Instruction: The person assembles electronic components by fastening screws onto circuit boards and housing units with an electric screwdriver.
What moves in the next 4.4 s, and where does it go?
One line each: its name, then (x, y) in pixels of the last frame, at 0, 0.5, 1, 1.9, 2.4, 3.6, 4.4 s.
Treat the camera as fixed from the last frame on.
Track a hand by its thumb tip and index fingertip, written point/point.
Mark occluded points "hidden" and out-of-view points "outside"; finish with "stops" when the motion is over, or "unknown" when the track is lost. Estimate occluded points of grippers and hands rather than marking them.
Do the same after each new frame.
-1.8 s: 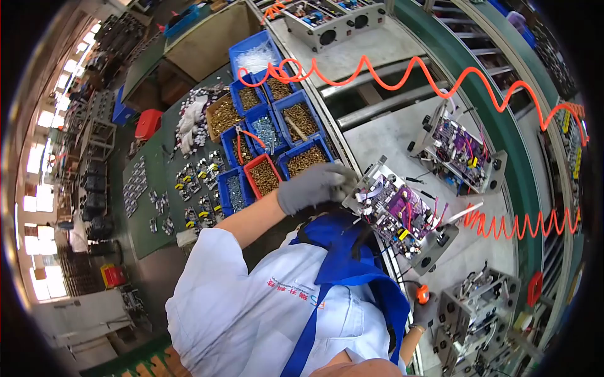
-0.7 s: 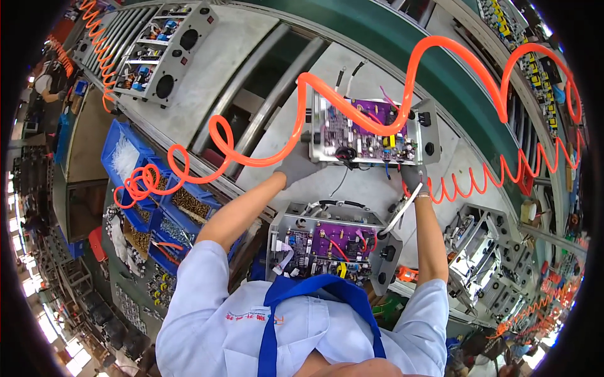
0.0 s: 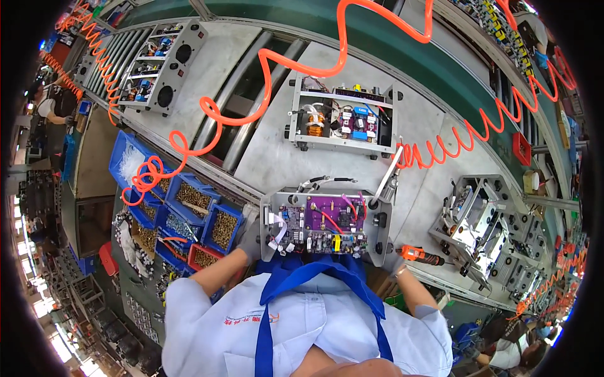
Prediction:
metal chassis with purple circuit boards: (326, 224) (329, 210) (327, 206) stops
left hand: (280, 239)/(281, 224) (285, 210)/(270, 215) (382, 129)/(378, 116) (340, 122)/(341, 121) (342, 229)/(355, 210) (330, 215)/(334, 211) (234, 217)/(224, 206)
right hand: (366, 244)/(370, 228) (377, 209)/(381, 185) (398, 164)/(401, 152) (373, 129)/(373, 127) (380, 210)/(381, 192) (361, 216)/(357, 204) (391, 185)/(402, 181)

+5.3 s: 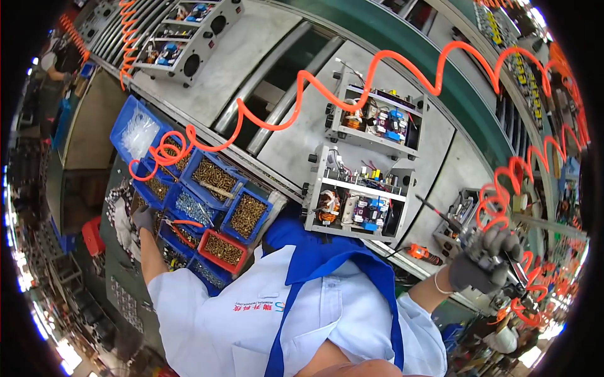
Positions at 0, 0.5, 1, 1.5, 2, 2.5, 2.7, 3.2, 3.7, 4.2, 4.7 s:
silver pneumatic screwdriver: (481, 253) (489, 283) (485, 255) (492, 239) (488, 200) (476, 161) (475, 157) (470, 148) (450, 118) (487, 173) (475, 191)
left hand: (150, 208)/(148, 207) (127, 223)/(127, 221) (348, 196)/(361, 189) (406, 169)/(406, 182) (420, 124)/(415, 131) (396, 114)/(397, 118) (397, 115)/(398, 118) (395, 116)/(395, 117) (404, 116)/(402, 116) (404, 105)/(405, 112) (389, 125)/(392, 137)
right hand: (509, 267)/(516, 250) (502, 300)/(508, 290) (501, 261)/(513, 241) (494, 249)/(512, 231) (497, 203)/(507, 188) (477, 150)/(481, 143) (474, 145)/(478, 138) (460, 131)/(465, 124) (433, 107)/(440, 99) (489, 168)/(498, 156) (477, 193)/(490, 175)

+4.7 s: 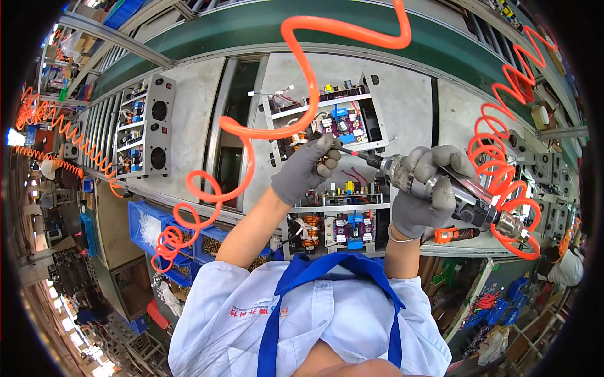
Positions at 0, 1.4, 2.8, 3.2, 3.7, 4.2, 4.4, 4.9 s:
silver pneumatic screwdriver: (439, 191) (426, 159) (459, 236) (461, 293) (461, 302) (454, 291) (455, 293) (451, 287)
left hand: (325, 138)/(338, 145) (311, 122)/(314, 123) (336, 164)/(345, 162) (368, 207)/(378, 204) (383, 211)/(388, 220) (354, 211)/(361, 206) (354, 208)/(357, 203) (362, 215)/(365, 210)
right hand: (445, 191)/(458, 155) (415, 145)/(425, 119) (468, 233)/(485, 196) (468, 300)/(493, 278) (461, 304)/(483, 285) (446, 276)/(457, 268) (443, 280)/(455, 271) (443, 271)/(458, 258)

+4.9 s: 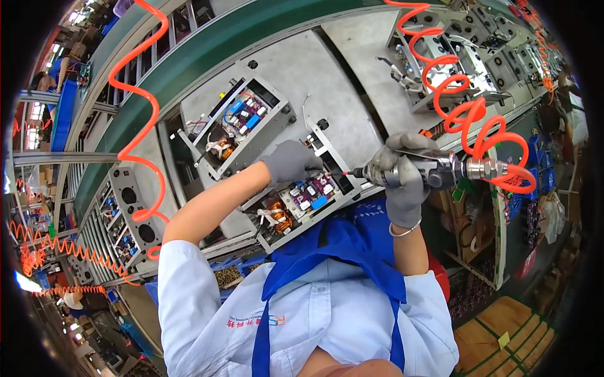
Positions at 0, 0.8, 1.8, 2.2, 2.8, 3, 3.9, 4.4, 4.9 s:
silver pneumatic screwdriver: (425, 172) (375, 169) (403, 223) (405, 219) (407, 216) (408, 219) (376, 221) (320, 210) (271, 218)
left hand: (315, 174)/(317, 168) (312, 170)/(315, 167) (288, 168)/(304, 166) (287, 182)/(303, 181) (291, 179)/(309, 188) (290, 176)/(311, 185) (283, 200)/(286, 194) stops
right hand: (401, 161)/(406, 137) (341, 168)/(341, 149) (403, 221)/(413, 180) (408, 218)/(423, 179) (412, 217)/(420, 174) (415, 224)/(423, 181) (341, 221)/(349, 193) (291, 207)/(289, 198) (264, 231)/(253, 208)

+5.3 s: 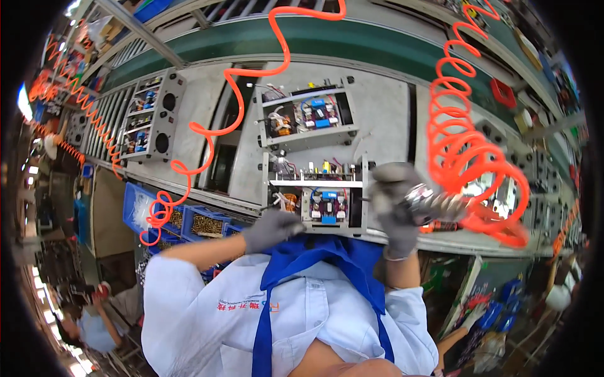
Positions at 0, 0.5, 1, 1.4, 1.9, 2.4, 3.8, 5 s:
metal chassis with purple circuit boards: (307, 116) (298, 117) (279, 83) (128, 105) stops
metal chassis with purple circuit boards: (318, 196) (306, 186) (274, 168) (218, 117) stops
silver pneumatic screwdriver: (408, 200) (384, 181) (377, 183) (373, 185) (305, 197) (470, 224) (505, 232) (427, 128)
bare metal chassis with loose wires: (503, 196) (503, 196) (503, 196) (503, 196) (503, 196) (503, 196) (503, 196) (376, 166)
gray work pallet: (321, 154) (288, 145) (260, 157) (261, 199) (261, 199) (261, 199) hidden hidden
gray work pallet: (453, 160) (453, 160) (453, 160) (453, 160) (453, 160) (453, 160) (405, 174) (343, 163)
left hand: (303, 230)/(301, 231) (298, 212)/(302, 231) (269, 203)/(287, 211) (205, 293)/(206, 283) (166, 295)/(153, 287) (322, 228)/(320, 210) (429, 256)/(436, 241) (388, 233)/(371, 220)
right hand: (378, 192)/(381, 170) (384, 175)/(379, 178) (369, 165)/(368, 171) (363, 157)/(357, 165) (292, 169)/(291, 175) (450, 233)/(457, 226) (484, 236)/(480, 236) (419, 135)/(419, 123)

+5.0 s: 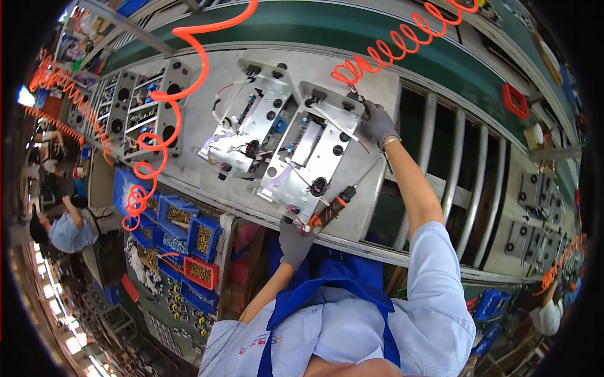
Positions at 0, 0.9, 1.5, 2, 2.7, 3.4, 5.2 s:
silver pneumatic screwdriver: (366, 111) (353, 111) stops
bare metal chassis with loose wires: (247, 121) (258, 91) (255, 89) (255, 89) (238, 98) stops
bare metal chassis with loose wires: (310, 156) (276, 176) (277, 178) (273, 181) (251, 171) (234, 159) (234, 159)
gray work pallet: (283, 151) (280, 132) stops
left hand: (312, 229)/(293, 212) (212, 108)/(215, 96) (265, 237)/(261, 222) (211, 186)/(213, 172) (199, 109)/(201, 98) (185, 115)/(177, 102) (176, 210)/(203, 179)
right hand: (364, 121)/(367, 106) (325, 172)/(334, 169) (327, 191)/(339, 165) (315, 201)/(322, 194) (288, 204)/(301, 195) (482, 302)/(488, 315) (155, 235)/(174, 232)

